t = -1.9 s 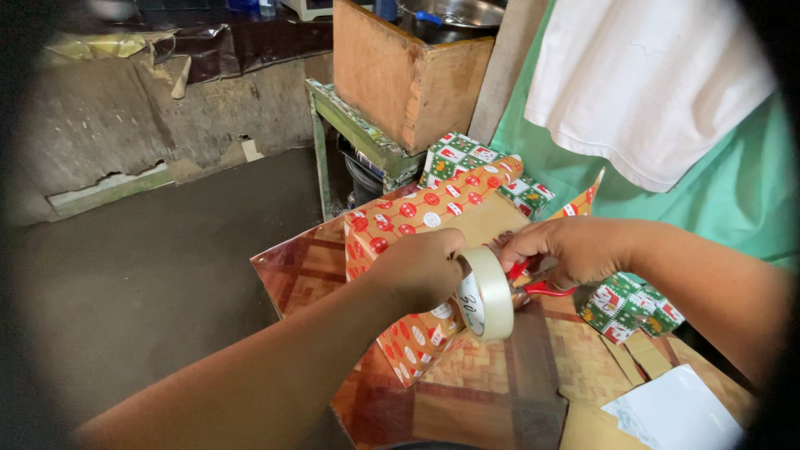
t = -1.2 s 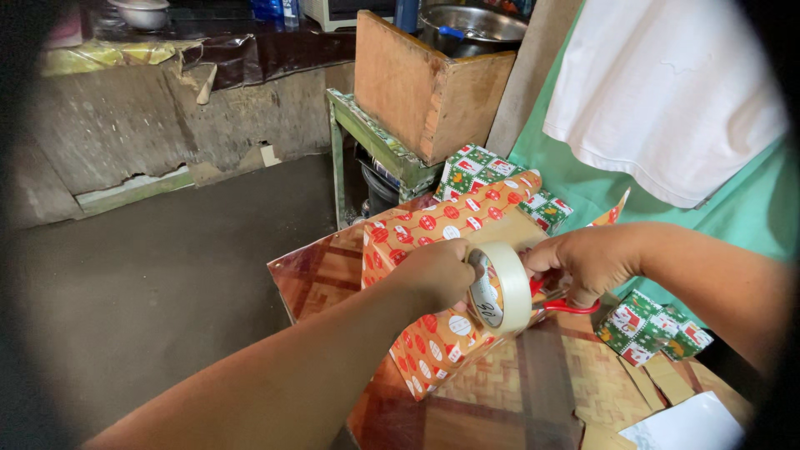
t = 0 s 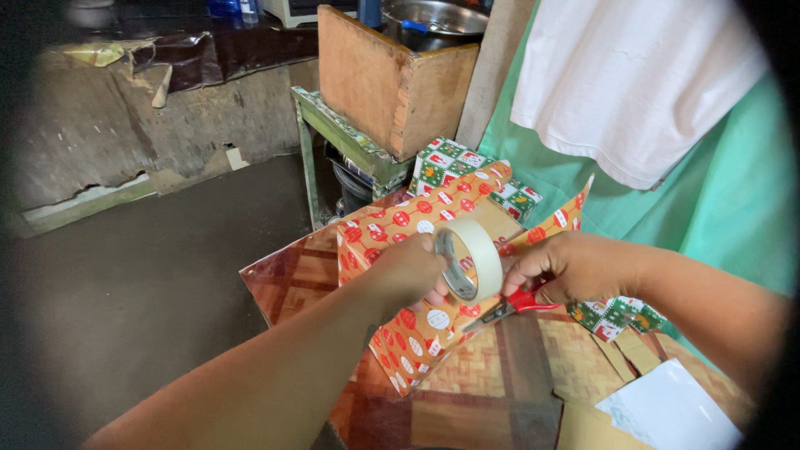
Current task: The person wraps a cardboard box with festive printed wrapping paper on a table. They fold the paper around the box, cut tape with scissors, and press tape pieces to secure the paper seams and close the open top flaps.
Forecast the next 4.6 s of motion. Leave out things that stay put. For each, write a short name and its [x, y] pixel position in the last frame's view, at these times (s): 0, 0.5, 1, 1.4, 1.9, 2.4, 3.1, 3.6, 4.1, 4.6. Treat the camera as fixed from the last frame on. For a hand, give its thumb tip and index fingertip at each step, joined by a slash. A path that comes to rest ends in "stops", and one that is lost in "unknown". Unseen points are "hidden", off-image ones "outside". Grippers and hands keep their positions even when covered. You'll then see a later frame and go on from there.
cardboard box in orange ornament wrapping paper: [440, 269] [443, 279] [446, 283] [435, 278] [428, 270] [431, 271] [450, 273] [447, 286] [447, 274] [472, 280]
roll of clear tape: [468, 260] [453, 242] [449, 234] [438, 221] [416, 210] [419, 203] [605, 384] outside outside [541, 442]
red-handled scissors: [515, 304] [562, 442] outside stops
left hand: [444, 259]/[445, 265] [437, 252]/[441, 264] [439, 257]/[447, 269] [441, 260]/[453, 267] [437, 265]/[454, 275] [441, 262]/[452, 273] [475, 294]/[508, 270] [468, 307]/[509, 249] [425, 235]/[400, 199] [390, 294]/[404, 252]
right hand: [539, 303]/[499, 294] outside/[574, 445] [508, 305]/[499, 357] [481, 330]/[473, 349] [506, 350]/[471, 352] [532, 329]/[549, 326] [660, 438]/[647, 443] outside outside [542, 318]/[532, 310]

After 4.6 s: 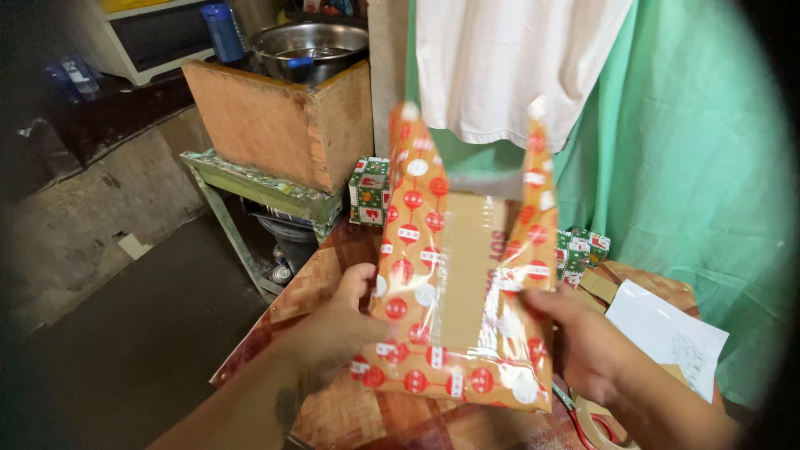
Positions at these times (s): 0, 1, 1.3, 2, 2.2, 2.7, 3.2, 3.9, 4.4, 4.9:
cardboard box in orange ornament wrapping paper: [460, 285] [471, 284] [476, 281] [469, 284] [462, 281] [465, 281] [456, 275] [445, 288] [434, 287] [443, 271]
left hand: [393, 331]/[387, 283] [308, 178]/[315, 188] [466, 158]/[425, 153] [585, 261]/[571, 262] [601, 258]/[573, 250] [598, 256]/[590, 252] [371, 213]/[382, 184] [429, 219]/[452, 198] [441, 223]/[449, 203] [420, 316]/[394, 269]
right hand: [532, 294]/[519, 288] [584, 283]/[571, 273] [591, 297]/[578, 292] [536, 317]/[542, 282] [521, 337]/[530, 296] [510, 327]/[533, 284] [507, 319]/[519, 290] [474, 306]/[482, 254] [436, 325]/[420, 292] [435, 278]/[431, 272]

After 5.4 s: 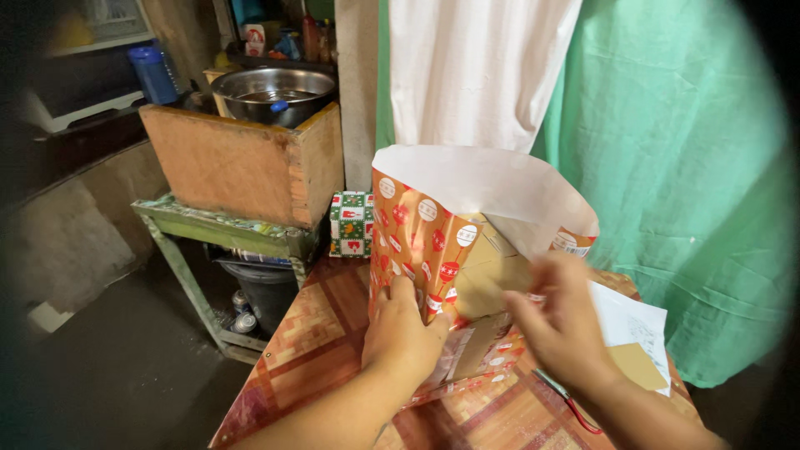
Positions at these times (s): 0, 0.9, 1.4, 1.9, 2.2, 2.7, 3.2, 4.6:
cardboard box in orange ornament wrapping paper: [465, 288] [461, 279] [464, 276] [449, 280] [420, 278] [435, 271] [411, 307] [425, 309]
left hand: [447, 318]/[410, 291] [419, 301]/[376, 260] [424, 295]/[386, 254] [402, 278]/[382, 254] [362, 309]/[355, 318] [467, 346]/[419, 302] [311, 314]/[308, 311] [385, 343]/[362, 288]
right hand: [512, 297]/[534, 269] [521, 301]/[515, 301] [518, 293]/[514, 289] [513, 321]/[513, 295] [538, 291]/[535, 277] [526, 274]/[509, 252] [521, 289]/[514, 270] [492, 331]/[471, 289]

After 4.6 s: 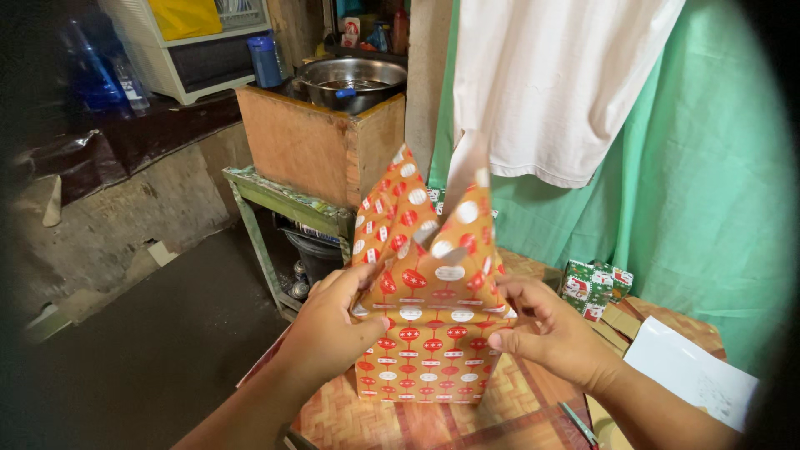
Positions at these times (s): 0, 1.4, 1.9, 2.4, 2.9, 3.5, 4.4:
cardboard box in orange ornament wrapping paper: [428, 297] [427, 298] [428, 302] [436, 318] [430, 310] [432, 295] [446, 293]
left hand: [381, 320]/[372, 264] [347, 224]/[372, 230] [374, 223]/[401, 244] [367, 215]/[401, 230] [387, 239]/[353, 193] [455, 363]/[452, 355] [438, 344]/[429, 354]
right hand: [497, 338]/[488, 291] [480, 287]/[464, 259] [465, 319]/[438, 281] [443, 348]/[409, 296] [427, 330]/[408, 263] [420, 279]/[412, 277] [549, 250]/[562, 243]

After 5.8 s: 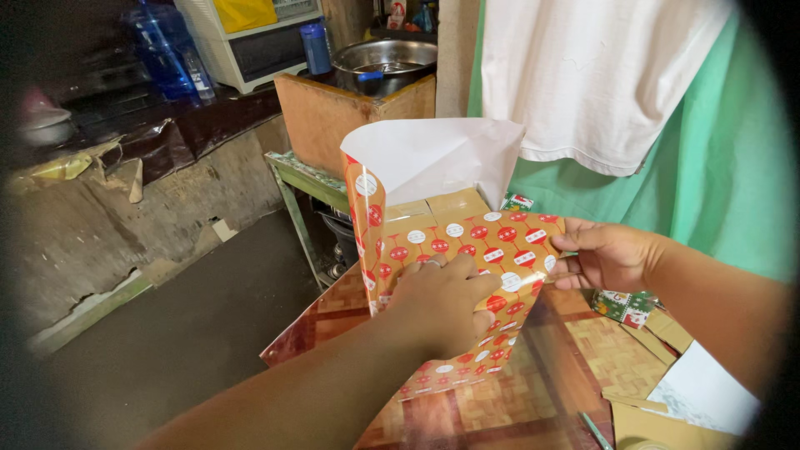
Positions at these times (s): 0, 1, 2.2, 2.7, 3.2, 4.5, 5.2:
left hand: [483, 321]/[496, 282] [495, 289]/[471, 248] [393, 269]/[369, 261] [387, 274]/[371, 261] [381, 283]/[386, 285] [405, 322]/[392, 323] [410, 323]/[393, 315]
right hand: [557, 234]/[544, 237] [516, 268]/[553, 217] [392, 282]/[392, 265] [395, 289]/[388, 268] [402, 318]/[396, 290] [386, 303]/[389, 301] [427, 154]/[433, 159]

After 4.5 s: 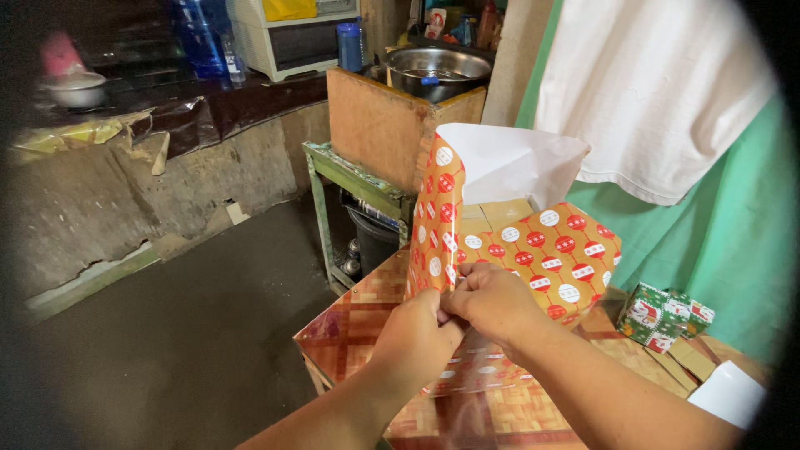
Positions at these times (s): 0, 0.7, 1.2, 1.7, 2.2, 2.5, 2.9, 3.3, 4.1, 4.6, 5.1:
cardboard box in orange ornament wrapping paper: [506, 269] [487, 267] [492, 262] [491, 270] [487, 274] [511, 305] [532, 309] [527, 295] [530, 295] [548, 295] [546, 342]
left hand: [463, 320]/[446, 320] [464, 322]/[444, 312] [462, 324]/[444, 318] [471, 334]/[453, 326] [410, 242]/[421, 210] [441, 303]/[455, 292] [504, 360]/[522, 362] [516, 353]/[546, 347] [543, 378]/[573, 361] [591, 355]/[625, 332] [692, 325]/[655, 307]
right hand: [443, 299]/[442, 298] [485, 159]/[490, 166] [455, 283]/[465, 295] [480, 216]/[482, 239] [473, 350]/[473, 309] [573, 365]/[575, 324] [694, 368]/[683, 326] [694, 356]/[664, 327] outside [615, 379]/[627, 367] [643, 387]/[638, 372]

